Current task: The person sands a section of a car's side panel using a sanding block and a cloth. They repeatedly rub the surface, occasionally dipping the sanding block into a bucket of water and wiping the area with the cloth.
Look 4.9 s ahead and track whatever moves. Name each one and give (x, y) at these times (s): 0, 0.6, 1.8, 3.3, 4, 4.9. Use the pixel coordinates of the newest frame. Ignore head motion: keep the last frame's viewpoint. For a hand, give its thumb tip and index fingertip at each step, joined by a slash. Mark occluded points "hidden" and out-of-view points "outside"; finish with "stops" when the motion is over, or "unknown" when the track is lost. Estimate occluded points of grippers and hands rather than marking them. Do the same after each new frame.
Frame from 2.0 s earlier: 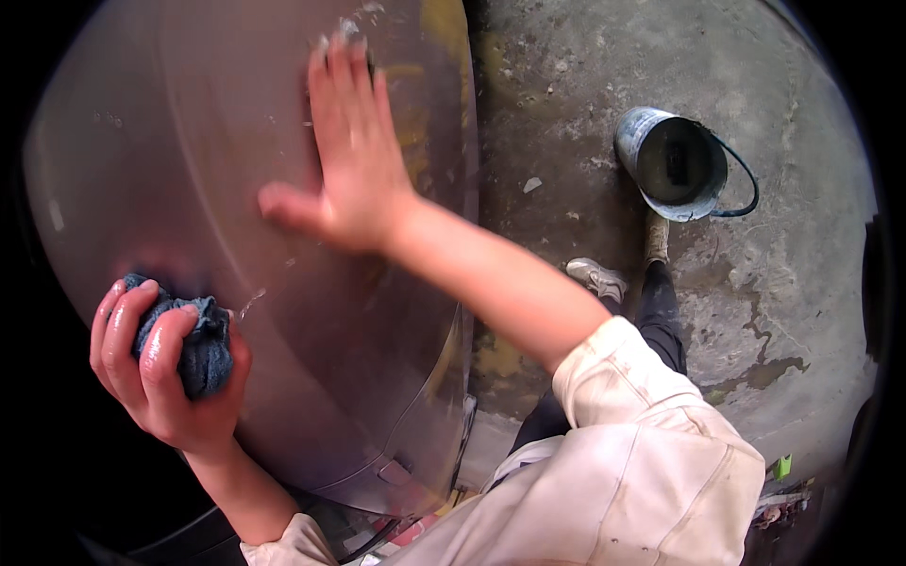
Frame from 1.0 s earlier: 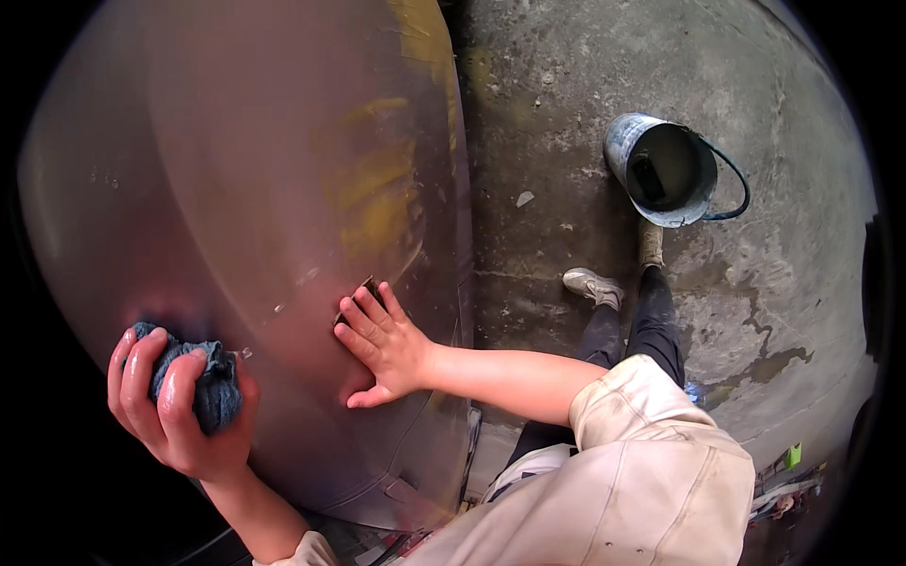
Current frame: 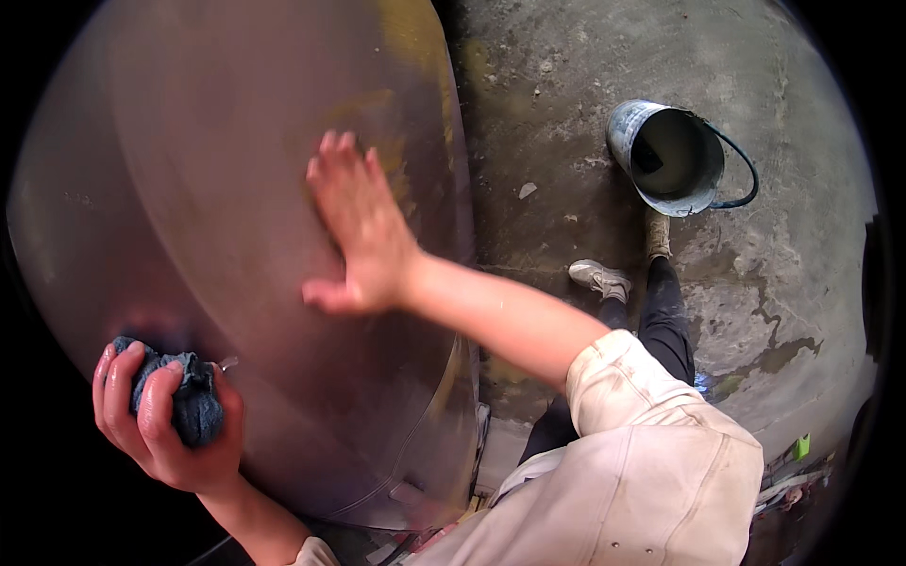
blue cloth: (184, 396) (186, 386) (172, 386) (181, 386) (187, 371) (171, 379)
yellow-backed sandpaper sheet: hidden (385, 113) hidden (372, 273) hidden hidden
left hand: (190, 363)/(166, 365) (195, 358)/(169, 361) (184, 351)/(152, 351) (193, 354)/(167, 356) (197, 337)/(173, 340) (175, 346)/(150, 342)
right hand: (301, 286)/(316, 154) (292, 222)/(354, 96) (348, 119)/(415, 63) (324, 379)/(350, 270) (375, 180)/(429, 118) (332, 300)/(388, 194)

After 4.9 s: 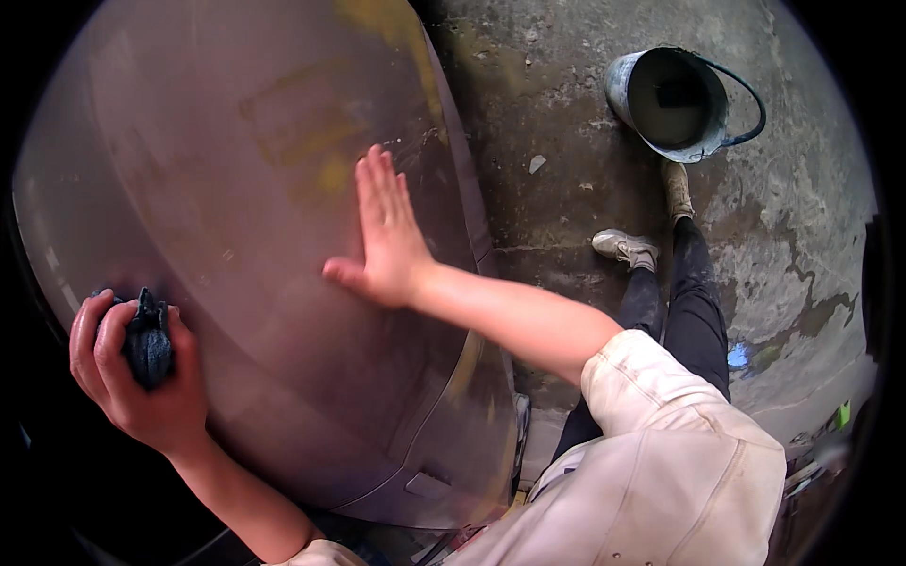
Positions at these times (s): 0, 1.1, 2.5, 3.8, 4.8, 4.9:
blue cloth: (146, 340) (141, 337) (140, 340) (141, 342) (165, 352) (164, 347)
yellow-backed sandpaper sheet: hidden (399, 212) (387, 264) (352, 290) (332, 254) (315, 223)
left hand: (153, 312)/(125, 300) (148, 306)/(119, 298) (145, 310)/(116, 300) (152, 310)/(119, 300) (176, 328)/(143, 317) (176, 321)/(140, 310)
right hand: (322, 273)/(367, 160) (354, 222)/(416, 166) (346, 305)/(398, 214) (325, 379)/(325, 253) (310, 338)/(301, 195) (293, 306)/(285, 158)

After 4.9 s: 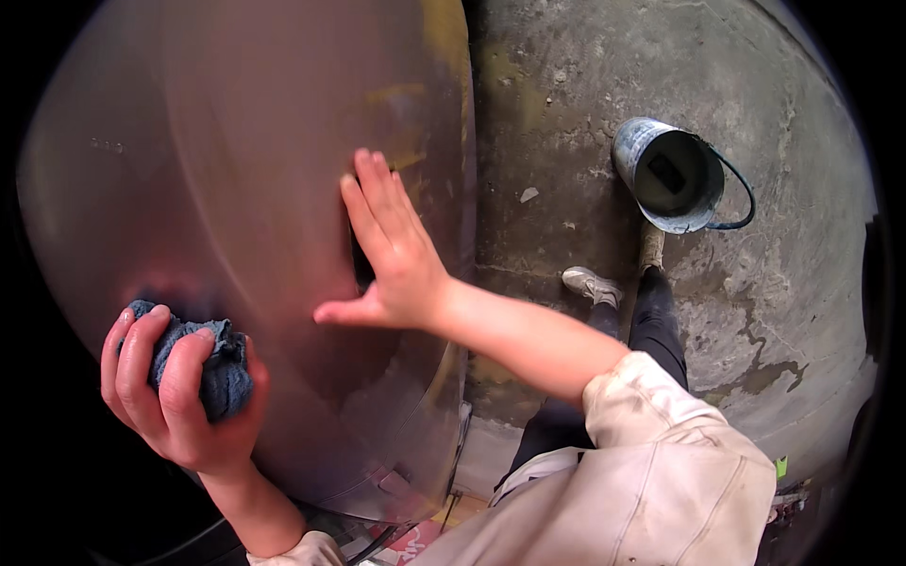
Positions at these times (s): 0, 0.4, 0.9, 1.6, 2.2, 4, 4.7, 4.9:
blue cloth: (210, 365) (208, 375) (205, 373) (194, 382) (190, 381) (184, 381) stops
yellow-backed sandpaper sheet: (362, 248) (350, 233) (390, 122) (414, 124) (393, 120) (405, 88) (316, 229) (351, 153)
left hand: (214, 333)/(190, 329) (221, 347)/(193, 343) (218, 347)/(190, 342) (232, 371)/(196, 366) (246, 371)/(188, 368) (216, 374)/(166, 367) (238, 363)/(180, 357) (230, 371)/(173, 367)
right hand: (320, 318)/(347, 177) (305, 316)/(339, 161) (330, 135)/(415, 69) (356, 141)/(432, 88) (318, 210)/(360, 113) (293, 279)/(319, 132) (298, 338)/(268, 247) (318, 256)/(345, 141)

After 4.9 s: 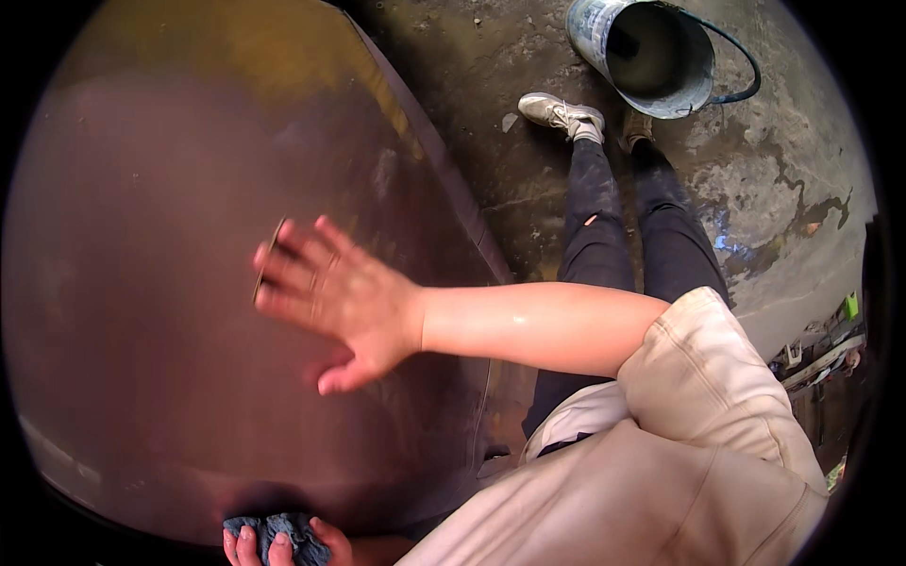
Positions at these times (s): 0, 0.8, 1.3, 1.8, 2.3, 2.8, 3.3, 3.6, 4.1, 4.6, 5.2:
blue cloth: (283, 538) (275, 531) (266, 522) (268, 528) (278, 533) (271, 529) (287, 525) (314, 518) (277, 308) (708, 81) (776, 105)
yellow-backed sandpaper sheet: (287, 269) hidden hidden (293, 274) (312, 293) (332, 312) (372, 205) (438, 181) (700, 121) (707, 124) (731, 70)
left hand: (310, 513)/(275, 536) (307, 516)/(271, 536) (306, 514)/(271, 538) (309, 518)/(272, 539) (311, 519)/(273, 541) (310, 516)/(273, 540) (310, 508)/(284, 526) (309, 490)/(301, 515) (257, 307)/(247, 301) (721, 97)/(687, 62) (344, 247)/(276, 197)
right hand: (322, 370)/(272, 273) (315, 265)/(340, 155) (322, 355)/(333, 221) (296, 401)/(270, 263) unknown

